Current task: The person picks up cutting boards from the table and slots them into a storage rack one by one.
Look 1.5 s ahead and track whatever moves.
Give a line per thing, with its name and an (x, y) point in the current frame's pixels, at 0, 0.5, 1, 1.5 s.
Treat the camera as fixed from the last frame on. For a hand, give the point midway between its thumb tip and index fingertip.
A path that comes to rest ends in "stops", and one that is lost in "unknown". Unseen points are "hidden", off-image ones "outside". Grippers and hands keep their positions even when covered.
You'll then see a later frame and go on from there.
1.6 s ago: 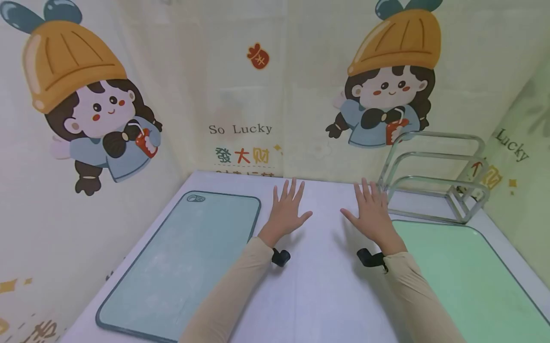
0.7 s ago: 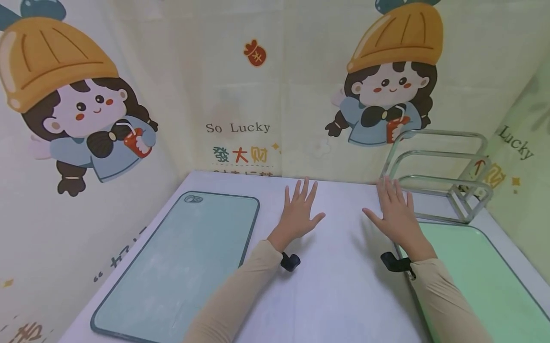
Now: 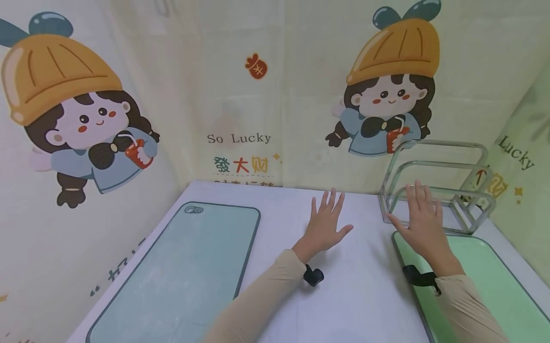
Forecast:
right hand: (401, 200) (425, 200) (453, 201) (475, 202)

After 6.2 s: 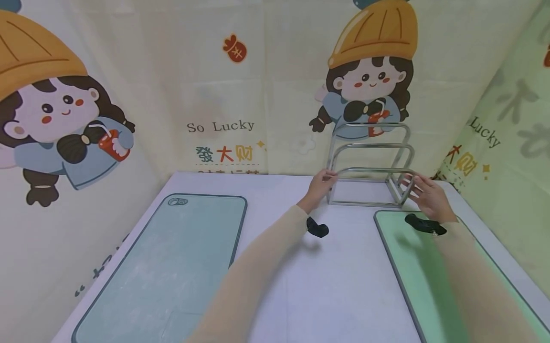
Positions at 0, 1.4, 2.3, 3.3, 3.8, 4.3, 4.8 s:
metal wire storage rack: (370, 167) (350, 166) (344, 167) (333, 167) (332, 167) (326, 167) (319, 168)
left hand: (339, 176) (317, 177) (310, 178) (297, 179) (296, 180) (289, 179) (282, 180)
right hand: (417, 175) (394, 174) (386, 174) (374, 175) (374, 176) (366, 175) (358, 177)

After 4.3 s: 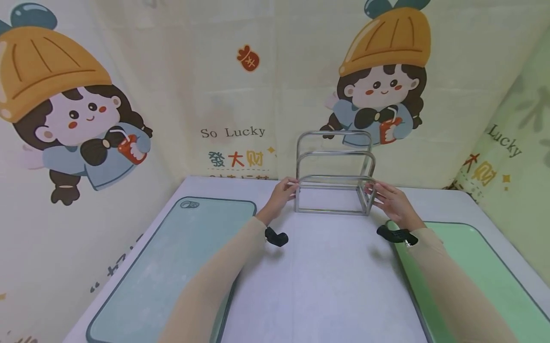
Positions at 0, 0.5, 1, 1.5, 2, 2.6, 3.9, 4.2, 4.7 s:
metal wire storage rack: (335, 173) (328, 174) (321, 174) stops
left hand: (298, 185) (291, 186) (284, 187) (279, 187) (283, 187) (282, 188) (276, 182) (270, 175) (265, 173)
right hand: (377, 183) (368, 184) (360, 186) (356, 186) (360, 187) (360, 187) (365, 182) (369, 170) (354, 168)

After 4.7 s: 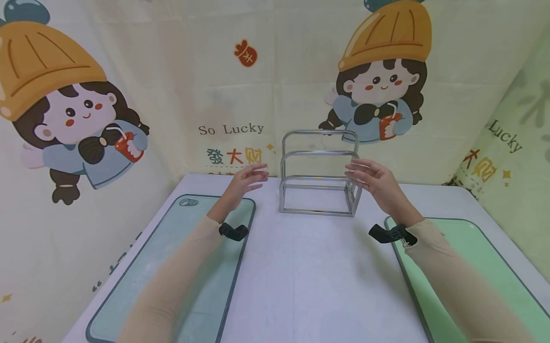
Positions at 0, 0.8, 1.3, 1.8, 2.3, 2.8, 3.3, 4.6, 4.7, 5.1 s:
left hand: (263, 170) (246, 184) (224, 188) (198, 196) (181, 202) (166, 207) (158, 208) (153, 221) stops
right hand: (353, 165) (312, 193) (291, 207) (280, 215) (267, 219) (259, 224) (255, 229) (249, 233) stops

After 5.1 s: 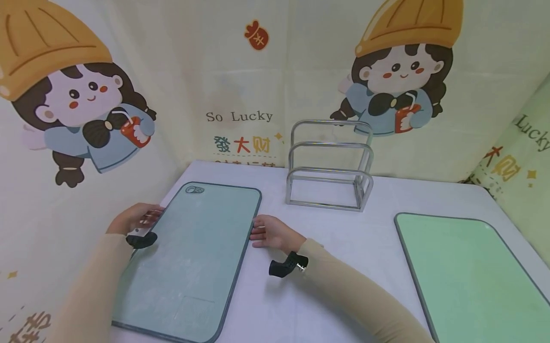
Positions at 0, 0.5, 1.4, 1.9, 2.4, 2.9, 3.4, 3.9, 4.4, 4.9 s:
blue cutting board: (187, 252) (187, 251) (190, 248) (196, 240) (200, 232) (203, 227) (207, 215) (207, 201) (204, 186) (202, 169)
left hand: (160, 211) (161, 212) (160, 208) (158, 203) (161, 207) (157, 206) (158, 199) (154, 186) (147, 173) (141, 160)
right hand: (250, 225) (251, 228) (247, 224) (251, 218) (257, 216) (259, 210) (262, 199) (260, 186) (259, 174) (259, 160)

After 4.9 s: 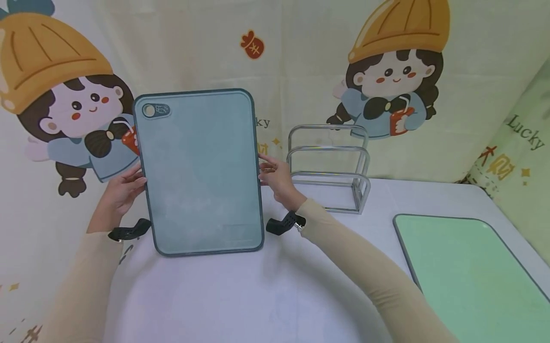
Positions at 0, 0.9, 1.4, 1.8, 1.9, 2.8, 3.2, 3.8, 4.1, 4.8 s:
blue cutting board: (201, 174) (194, 166) (196, 167) (196, 153) (196, 147) (212, 127) (223, 126) (233, 121) (236, 118) (252, 112)
left hand: (141, 167) (129, 168) (134, 169) (134, 159) (134, 154) (151, 136) (166, 132) (176, 128) (179, 125) (197, 120)
right hand: (257, 164) (254, 156) (254, 154) (257, 143) (259, 136) (274, 121) (283, 121) (290, 117) (293, 115) (309, 110)

